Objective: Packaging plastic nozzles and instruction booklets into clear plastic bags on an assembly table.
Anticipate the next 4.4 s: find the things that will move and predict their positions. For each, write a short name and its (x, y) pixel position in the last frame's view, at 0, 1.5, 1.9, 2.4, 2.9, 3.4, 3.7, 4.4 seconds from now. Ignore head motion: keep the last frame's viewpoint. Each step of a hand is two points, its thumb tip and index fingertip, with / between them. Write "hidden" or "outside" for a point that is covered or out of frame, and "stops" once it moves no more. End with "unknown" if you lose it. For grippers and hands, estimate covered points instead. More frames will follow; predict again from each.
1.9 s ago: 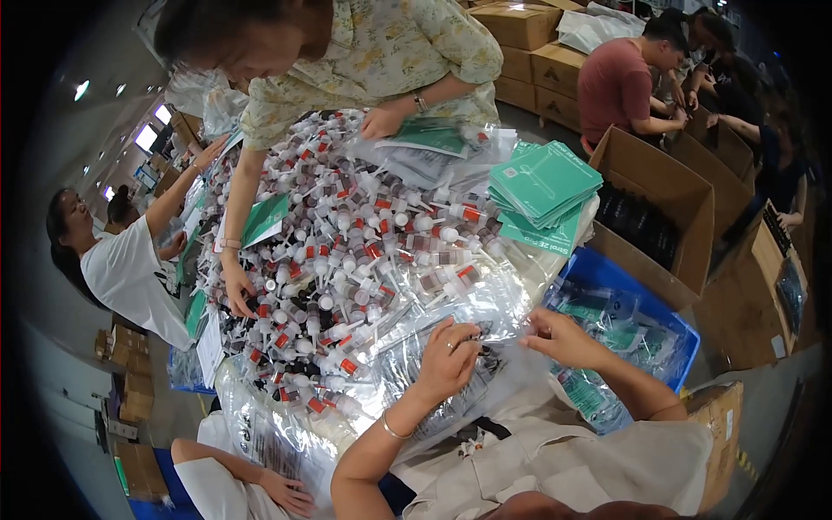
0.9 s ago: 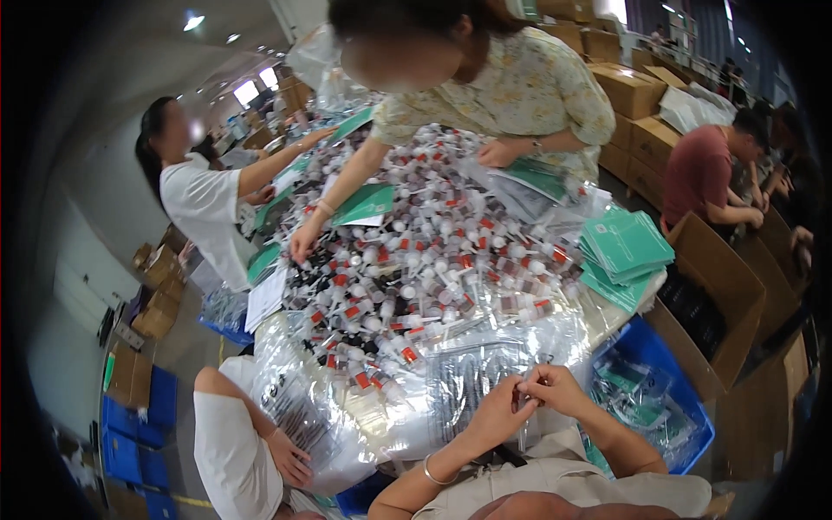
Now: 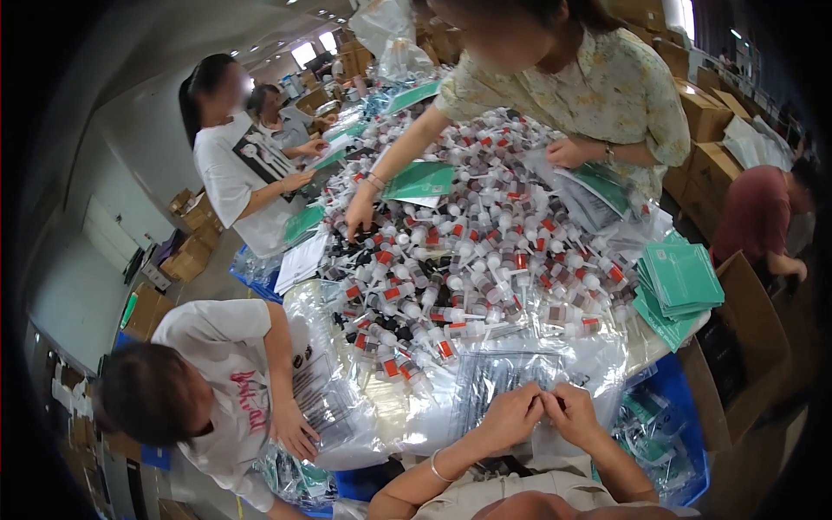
clear printed plastic bag: (526, 393) (527, 396) (537, 389) (528, 404) (532, 400) (530, 402) (532, 399) (508, 418)
green booklet with white sheet: (420, 182) (420, 182) (420, 182) (420, 182) (420, 182) (415, 201) (442, 261) (569, 368)
left hand: (540, 401)/(536, 399) (501, 412)/(526, 372) (512, 407)/(535, 372) (518, 402)/(537, 367) (530, 379)/(550, 364) (535, 378)/(552, 358) (541, 369)/(555, 357) (549, 378)/(551, 382)
right hand: (544, 398)/(552, 403) (554, 438)/(548, 414) (667, 334)/(671, 321) (670, 313)/(675, 281) (469, 248)/(449, 224) (450, 209)/(429, 197) (498, 257)/(471, 245) (618, 368)/(612, 354)

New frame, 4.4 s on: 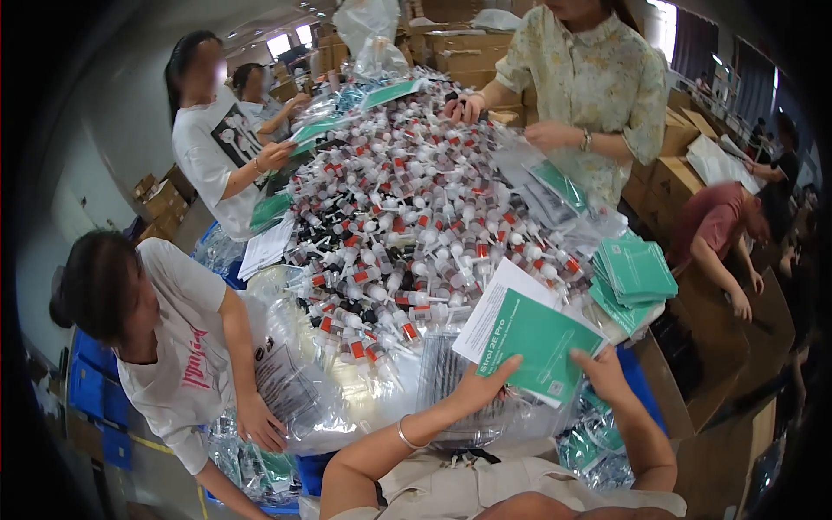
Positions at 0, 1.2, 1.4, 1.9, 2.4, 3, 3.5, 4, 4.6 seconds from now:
clear printed plastic bag: (474, 396) (494, 391) (497, 390) (493, 383) (487, 377) (490, 369) (475, 360) (491, 360) (481, 354)
green booklet with white sheet: (533, 341) (526, 396) (484, 394) (478, 365) stops
bunch of white and red nozzles: hidden hidden hidden (529, 293) (547, 348) hidden hidden hidden hidden
left hand: (513, 357)/(514, 362) (550, 426)/(570, 370) (557, 419)/(575, 364) (513, 395)/(526, 353) (503, 379)/(509, 336) (547, 380)/(553, 323) (524, 351)/(513, 297) (530, 353)/(523, 307) (527, 351)/(520, 309)
right hand: (578, 349)/(572, 336) (569, 387)/(561, 390) (522, 384)/(519, 381) (539, 317)/(525, 301) (548, 360)/(533, 340) (570, 369)/(555, 362) (540, 328)/(535, 327) (410, 255)/(413, 245) (414, 264)/(413, 257)

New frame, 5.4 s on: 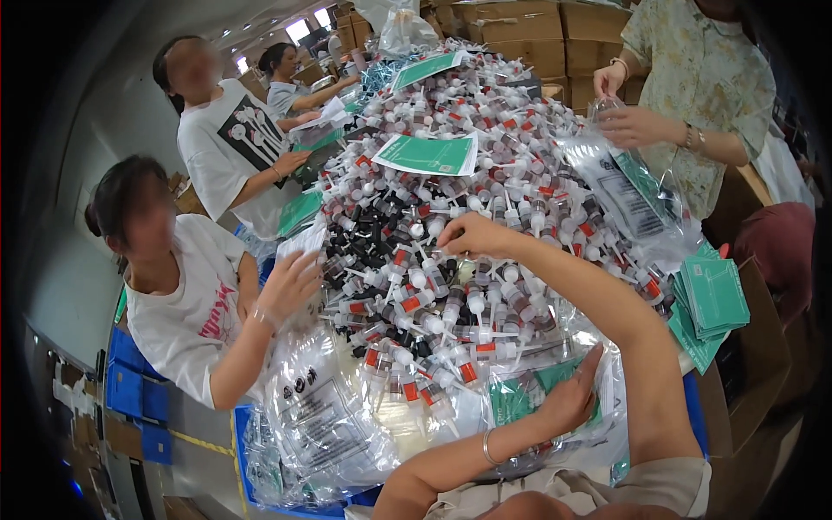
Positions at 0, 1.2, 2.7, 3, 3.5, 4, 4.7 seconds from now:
bunch of black nozzles: (445, 247) (402, 221) hidden hidden hidden hidden hidden
left hand: (586, 391)/(593, 346) (606, 393)/(614, 365) (586, 388)/(601, 343) (576, 367)/(584, 322) (590, 397)/(602, 358) stops
right hand: (445, 254)/(443, 249) (404, 227)/(407, 218) (574, 397)/(562, 389) (606, 347)/(600, 342) (471, 266)/(469, 261) (476, 262)/(473, 253) (482, 257)/(477, 253)

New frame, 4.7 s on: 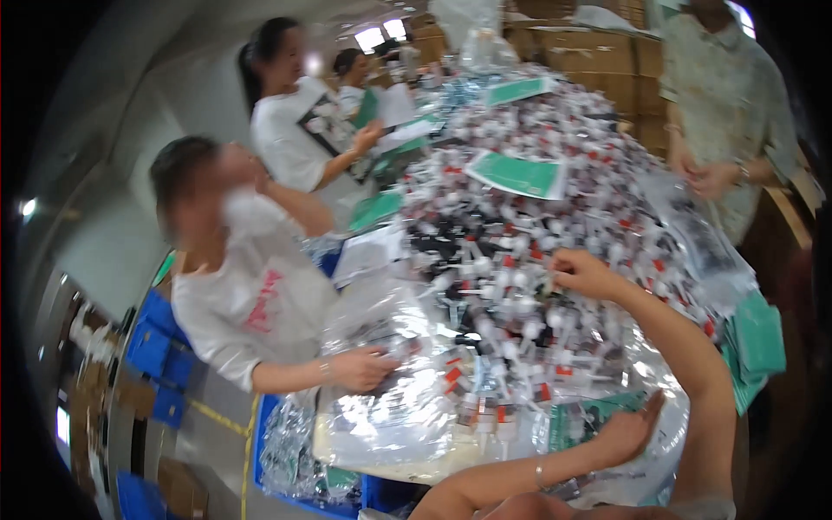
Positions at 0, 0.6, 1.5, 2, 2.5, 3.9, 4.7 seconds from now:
bunch of white nozzles: (551, 264) (552, 276) (619, 272) (667, 300) (633, 313) (556, 243) (718, 371)
left hand: (637, 432)/(655, 395) (646, 429)/(658, 396) (640, 431)/(654, 398) (644, 431)/(662, 393) (641, 436)/(657, 400) (653, 434)/(654, 422) (656, 437)/(667, 387)
right hand: (558, 280)/(554, 275) (559, 278)/(551, 280) (617, 275)/(604, 272) (663, 299)/(653, 306) (642, 306)/(630, 307) (553, 250)/(559, 242) (720, 368)/(717, 377)

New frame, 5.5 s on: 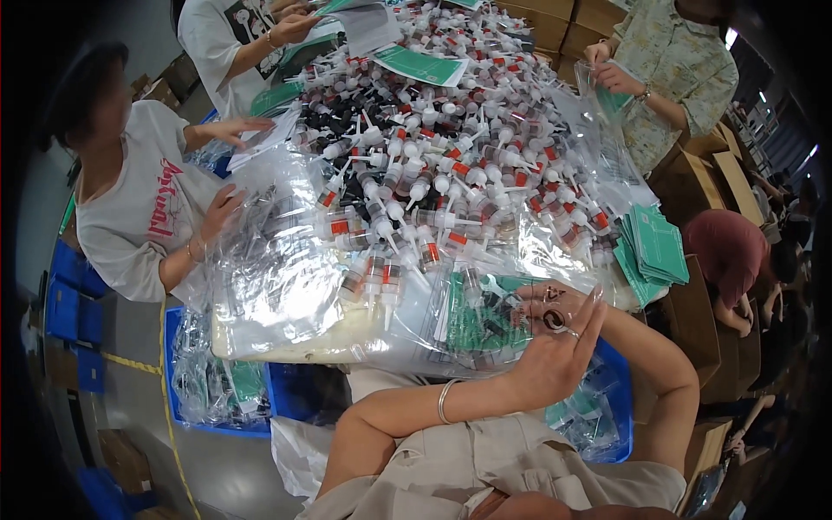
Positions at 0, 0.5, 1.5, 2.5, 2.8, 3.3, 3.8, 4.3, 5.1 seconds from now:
clear printed plastic bag: (510, 315) (514, 313) (558, 298) (569, 233) (613, 266) (696, 421) (596, 421) (596, 421) hidden
green booklet with white sheet: (494, 313) (494, 313) (538, 318) (562, 270) (607, 288) (684, 433) (596, 421) (596, 421) hidden
bunch of white nozzles: (523, 309) (505, 310) hidden hidden hidden hidden hidden hidden hidden
left hand: (578, 347)/(599, 300) (574, 347)/(595, 293) (631, 257)/(652, 199) (583, 183)/(618, 136) (694, 212)/(749, 195) (691, 343)/(721, 316) (544, 308)/(560, 295) (550, 356)/(549, 329) (549, 332)/(545, 326)
right hand: (525, 303)/(516, 301) (563, 295)/(550, 281) (580, 269)/(572, 264) (614, 229)/(622, 219) (679, 241)/(692, 234) (727, 409)/(728, 402) (620, 451)/(617, 451) (565, 427)/(567, 420) (565, 345)/(565, 344)

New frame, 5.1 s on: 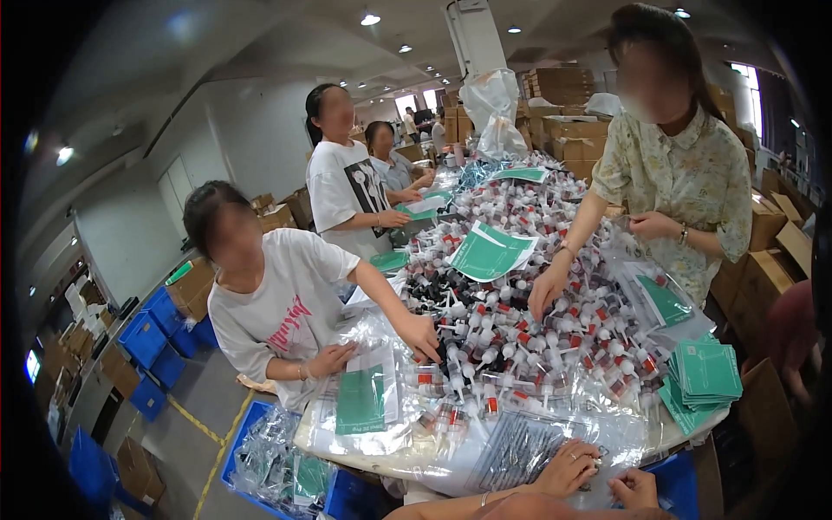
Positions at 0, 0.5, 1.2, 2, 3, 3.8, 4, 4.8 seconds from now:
left hand: (593, 470)/(589, 465) (584, 481)/(583, 461) (550, 476)/(556, 458) (546, 465)/(542, 462) (533, 455)/(556, 418) (554, 479)/(596, 434) (559, 475)/(600, 430) (528, 449)/(548, 419)
right hand: (612, 484)/(614, 483) (583, 479)/(582, 482) (553, 470)/(557, 479) (559, 483)/(566, 494) (589, 475)/(600, 471) (545, 474)/(538, 454) (539, 476)/(529, 453) (616, 444)/(619, 435)

